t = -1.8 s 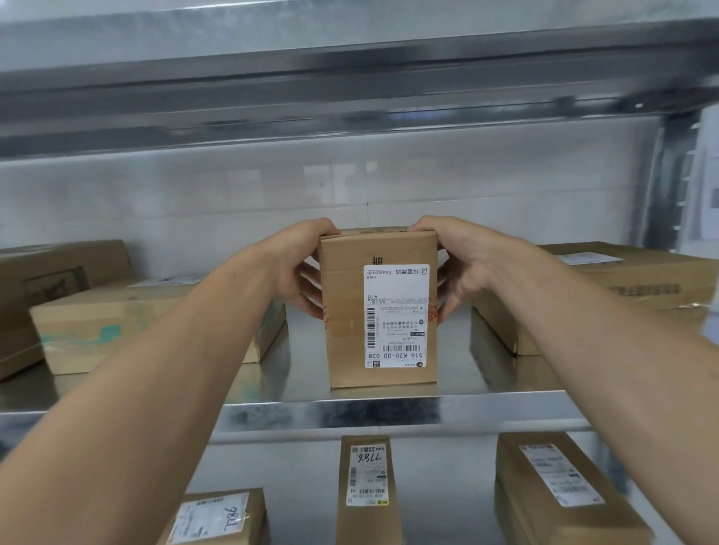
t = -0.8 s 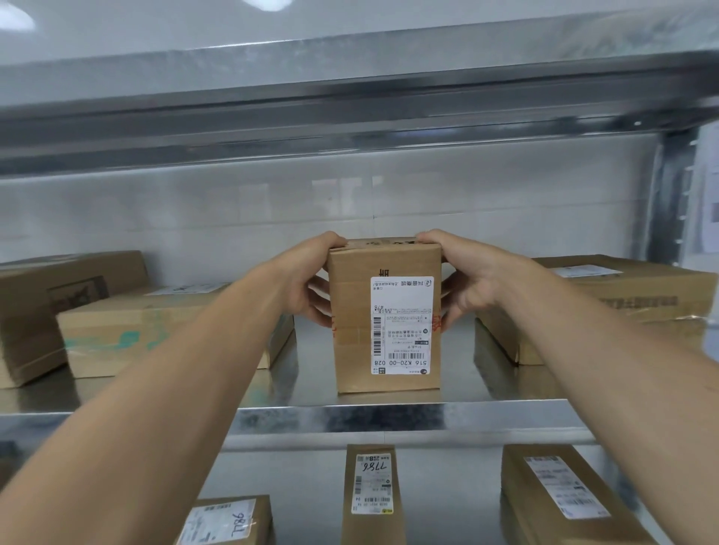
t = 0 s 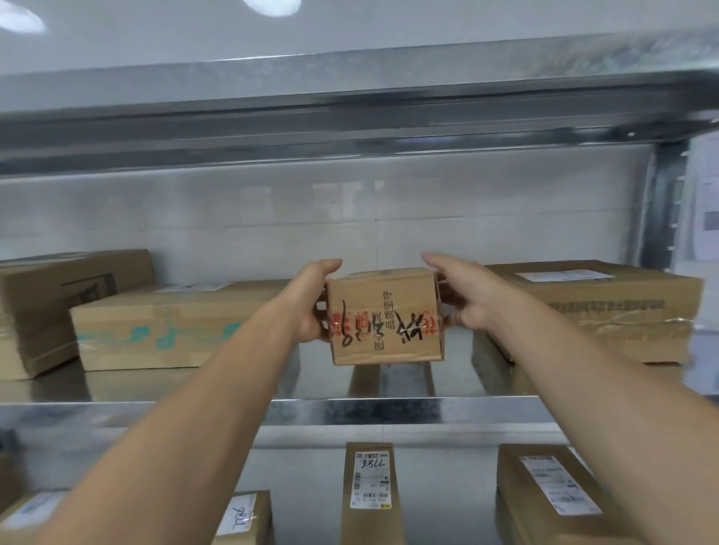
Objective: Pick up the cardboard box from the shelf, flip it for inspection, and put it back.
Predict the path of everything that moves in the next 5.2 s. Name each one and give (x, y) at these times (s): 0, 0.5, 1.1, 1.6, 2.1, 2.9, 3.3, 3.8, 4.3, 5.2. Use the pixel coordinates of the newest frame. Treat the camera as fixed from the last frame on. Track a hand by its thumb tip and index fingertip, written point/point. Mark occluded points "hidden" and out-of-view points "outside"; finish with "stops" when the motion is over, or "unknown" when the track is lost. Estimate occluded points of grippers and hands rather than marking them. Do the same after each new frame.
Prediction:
small cardboard box with red flower print: (385, 317) (387, 343) (387, 345) (391, 341) (378, 328) (378, 339) (381, 341) (380, 340) (381, 284) (376, 321)
left hand: (344, 265)/(349, 291) (369, 301)/(365, 313) (363, 309)/(363, 318) (344, 298)/(351, 322) (336, 294)/(340, 312) (366, 287)/(362, 314) (366, 291)/(364, 313) (367, 289)/(365, 314) (364, 283)/(354, 273) (355, 255)/(354, 272)
right hand: (418, 261)/(422, 279) (398, 302)/(399, 315) (400, 308)/(403, 318) (408, 303)/(409, 310) (416, 309)/(403, 299) (375, 285)/(385, 312) (380, 301)/(390, 317) (381, 297)/(390, 317) (411, 250)/(402, 263) (387, 257)/(388, 267)

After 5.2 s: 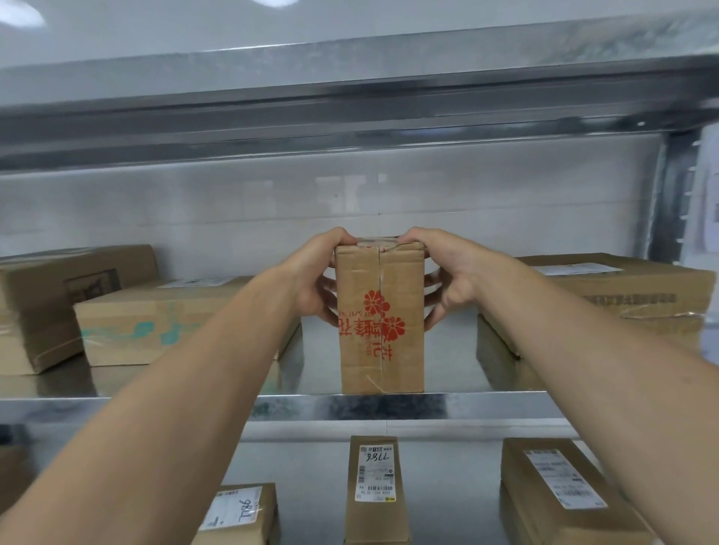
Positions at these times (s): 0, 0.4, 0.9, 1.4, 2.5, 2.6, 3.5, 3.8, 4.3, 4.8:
small cardboard box with red flower print: (381, 316) (380, 317) (378, 296) (382, 274) (379, 330) (379, 329) (390, 316) (383, 314) (383, 310) (378, 313)
left hand: (359, 249)/(358, 266) (356, 251)/(358, 263) (349, 244)/(356, 257) (334, 207)/(351, 246) (357, 284)/(361, 293) (357, 286)/(362, 294) (358, 304)/(348, 330) (350, 295)/(351, 311) (342, 286)/(341, 298) (341, 281)/(347, 293)
right hand: (392, 251)/(393, 260) (392, 257)/(392, 258) (391, 230)/(394, 242) (419, 207)/(406, 246) (377, 283)/(384, 295) (378, 286)/(383, 295) (416, 280)/(422, 268) (425, 293)/(414, 276) (418, 265)/(395, 281) (428, 296)/(400, 295)

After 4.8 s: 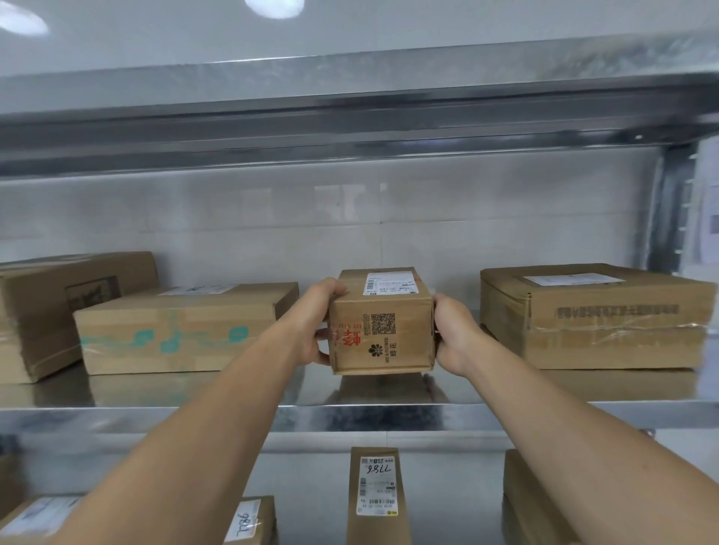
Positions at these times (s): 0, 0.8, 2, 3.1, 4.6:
wide cardboard box with cartoon drawing: (597, 317) (597, 317) (597, 317) (612, 318) (610, 291)
left hand: (345, 291)/(351, 303) (348, 303)/(354, 314) (356, 265)/(357, 265) (532, 272)/(510, 276) (529, 251)/(552, 273)
right hand: (431, 306)/(404, 305) (427, 321)/(402, 316) (450, 305)/(456, 304) outside (715, 252)/(678, 273)

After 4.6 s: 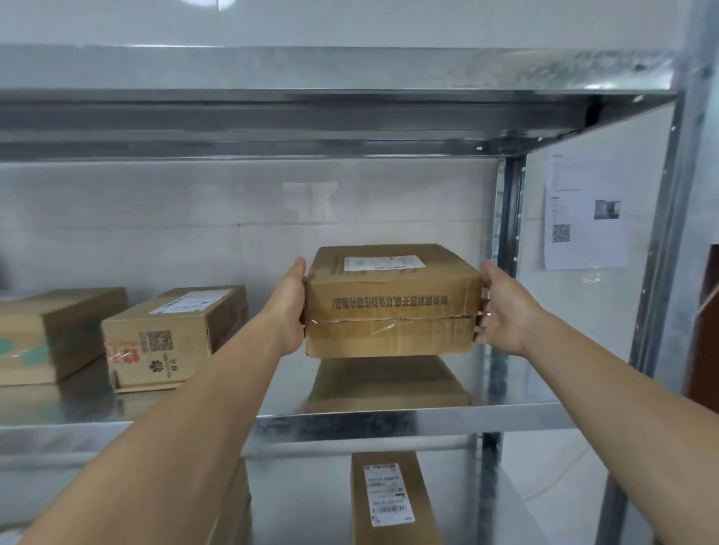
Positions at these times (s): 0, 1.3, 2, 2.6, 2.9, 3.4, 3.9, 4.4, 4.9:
wide cardboard box with cartoon drawing: (391, 300) (407, 297) (398, 283) (400, 271) (400, 288) (397, 301) (398, 308) (395, 302) (394, 291)
left hand: (306, 260)/(328, 282) (307, 260)/(351, 280) (291, 242)/(318, 253) (281, 245)/(319, 254) (308, 263)/(335, 274) (309, 276)/(334, 287) (304, 280)/(333, 289) (301, 269)/(328, 283) (301, 289)/(314, 278)
right hand: (483, 263)/(460, 283) (510, 255)/(466, 278) (509, 243)/(474, 263) (506, 242)/(475, 262) (483, 249)/(460, 262) (476, 263)/(454, 272) (485, 278)/(462, 278) (490, 253)/(470, 272) (472, 276)/(466, 273)

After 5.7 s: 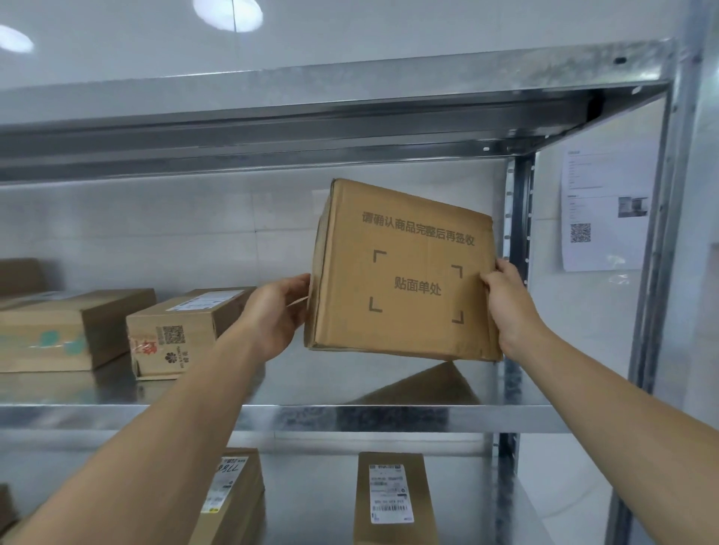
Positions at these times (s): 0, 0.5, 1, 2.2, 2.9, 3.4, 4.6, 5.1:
wide cardboard box with cartoon drawing: (402, 273) (390, 272) (394, 289) (388, 285) (378, 260) (384, 262) (386, 305) (386, 338)
left hand: (301, 287)/(318, 281) (327, 282)/(336, 272) (347, 270)/(374, 288) (345, 246)/(349, 256) (338, 257)/(358, 272) (345, 257)/(348, 253) (309, 286)/(320, 267) (323, 306)/(327, 310)
right hand: (487, 269)/(481, 254) (475, 263)/(478, 259) (471, 250)/(454, 256) (424, 259)/(412, 262) (428, 230)/(405, 247) (414, 243)/(409, 246) (465, 299)/(456, 296) (451, 283)/(444, 312)

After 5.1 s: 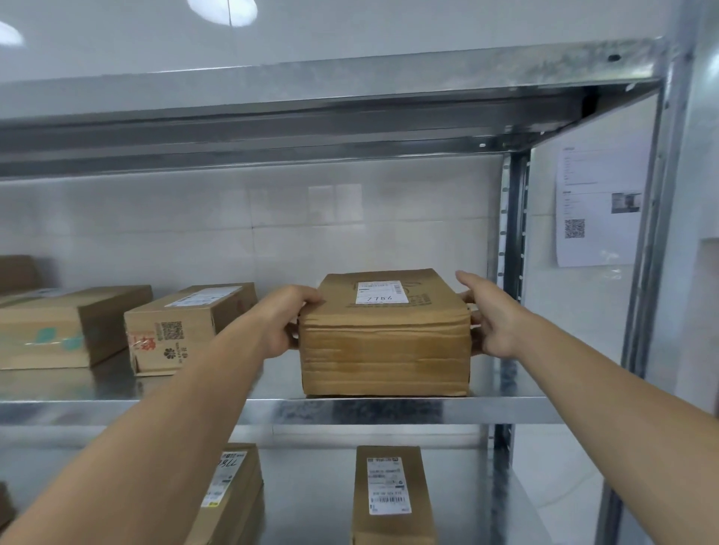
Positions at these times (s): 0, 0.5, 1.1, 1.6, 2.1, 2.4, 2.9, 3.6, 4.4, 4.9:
wide cardboard box with cartoon drawing: (384, 333) (384, 334) (383, 311) (378, 278) (379, 288) (379, 288) (378, 295) (399, 277) (385, 267) (380, 307)
left hand: (322, 301)/(326, 305) (329, 311)/(329, 315) (325, 296)/(328, 297) (301, 235)/(321, 266) (293, 214)/(316, 258) (316, 198)/(318, 223) (314, 217)/(317, 231) (292, 268)/(301, 304) (292, 228)/(292, 244) (302, 227)/(299, 246)
right hand: (448, 278)/(441, 307) (424, 308)/(431, 314) (425, 289)/(426, 299) (464, 215)/(449, 239) (462, 184)/(445, 232) (430, 181)/(427, 220) (428, 213)/(427, 226) (482, 214)/(459, 214) (484, 253)/(462, 241) (472, 201)/(453, 244)

